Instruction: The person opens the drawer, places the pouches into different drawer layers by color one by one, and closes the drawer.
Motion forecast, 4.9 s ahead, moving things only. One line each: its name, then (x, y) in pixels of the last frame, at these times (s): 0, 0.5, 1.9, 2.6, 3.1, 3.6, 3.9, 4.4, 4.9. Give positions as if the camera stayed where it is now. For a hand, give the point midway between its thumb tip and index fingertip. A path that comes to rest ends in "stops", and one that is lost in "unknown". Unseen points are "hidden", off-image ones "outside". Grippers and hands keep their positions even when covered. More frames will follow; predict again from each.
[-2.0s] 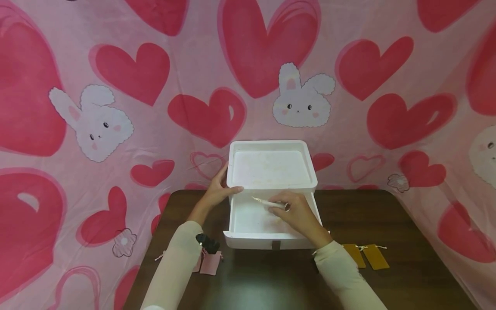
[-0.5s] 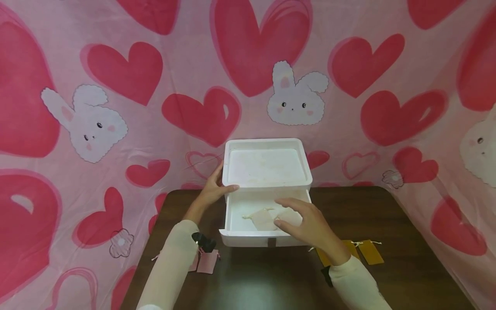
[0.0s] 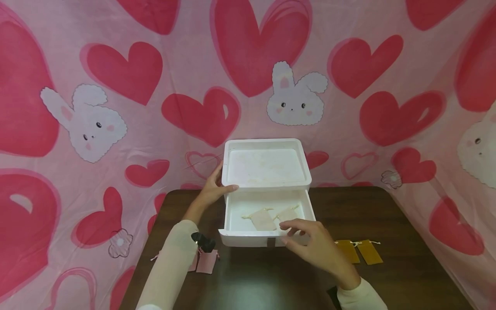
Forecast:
white plastic drawer with gray tab: (269, 235) (269, 235) (269, 235) (270, 235) (270, 233) (271, 228) (270, 224) (269, 215) (267, 205)
right hand: (280, 237) (276, 261) (270, 255) (265, 249) (262, 247) (263, 242) (263, 236) (259, 226) (260, 213)

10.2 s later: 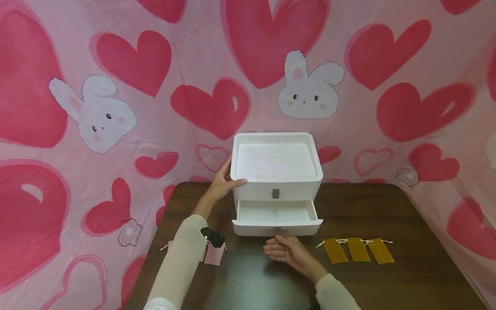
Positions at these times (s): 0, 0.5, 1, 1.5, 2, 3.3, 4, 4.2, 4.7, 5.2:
white plastic drawer with gray tab: (277, 225) (278, 232) (278, 237) stops
right hand: (270, 243) (270, 253) (272, 263) (272, 263) (276, 259) (318, 256) (335, 250) stops

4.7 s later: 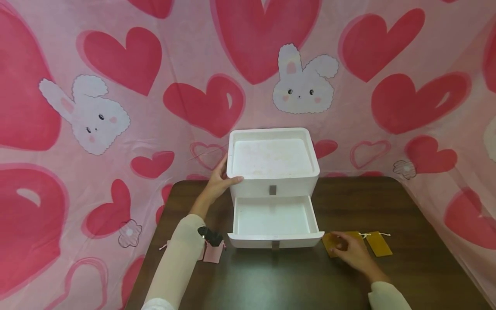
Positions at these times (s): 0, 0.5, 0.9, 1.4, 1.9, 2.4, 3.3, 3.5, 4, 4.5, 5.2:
mustard yellow drawstring pouch: (332, 245) (333, 244) (332, 243) (332, 243) (333, 246) (334, 245) (340, 228) (341, 223) (340, 214) (327, 207) (304, 208)
right hand: (332, 245) (331, 246) (332, 246) (331, 245) (333, 248) (335, 246) (342, 227) (343, 222) (344, 213) (328, 205) (304, 206)

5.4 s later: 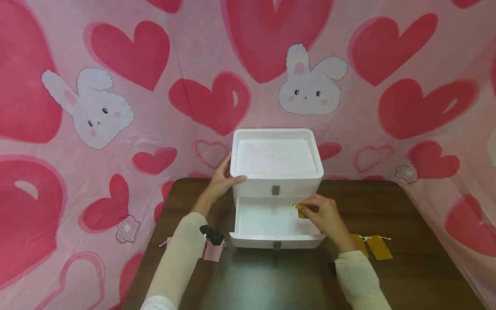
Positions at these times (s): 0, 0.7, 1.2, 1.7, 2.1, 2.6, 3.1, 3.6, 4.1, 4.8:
mustard yellow drawstring pouch: (302, 211) (300, 213) (290, 223) stops
right hand: (302, 209) (299, 212) (298, 213) (300, 212) (307, 211) (319, 211) (335, 215) (345, 220) (355, 229) (354, 240)

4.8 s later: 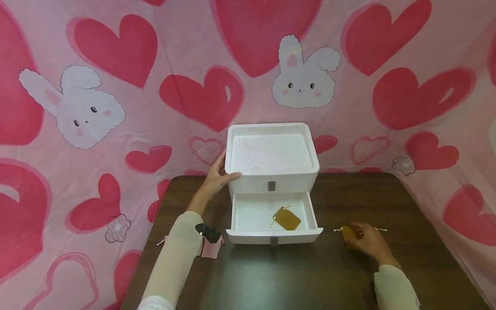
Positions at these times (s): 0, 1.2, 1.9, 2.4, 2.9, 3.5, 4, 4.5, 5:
mustard yellow drawstring pouch: (351, 234) (350, 236) (350, 235) (349, 218) (344, 205) (327, 198) (300, 196) (279, 199) (268, 202)
right hand: (351, 235) (351, 241) (353, 239) (353, 221) (349, 209) (332, 200) (306, 200) (284, 204) (272, 206)

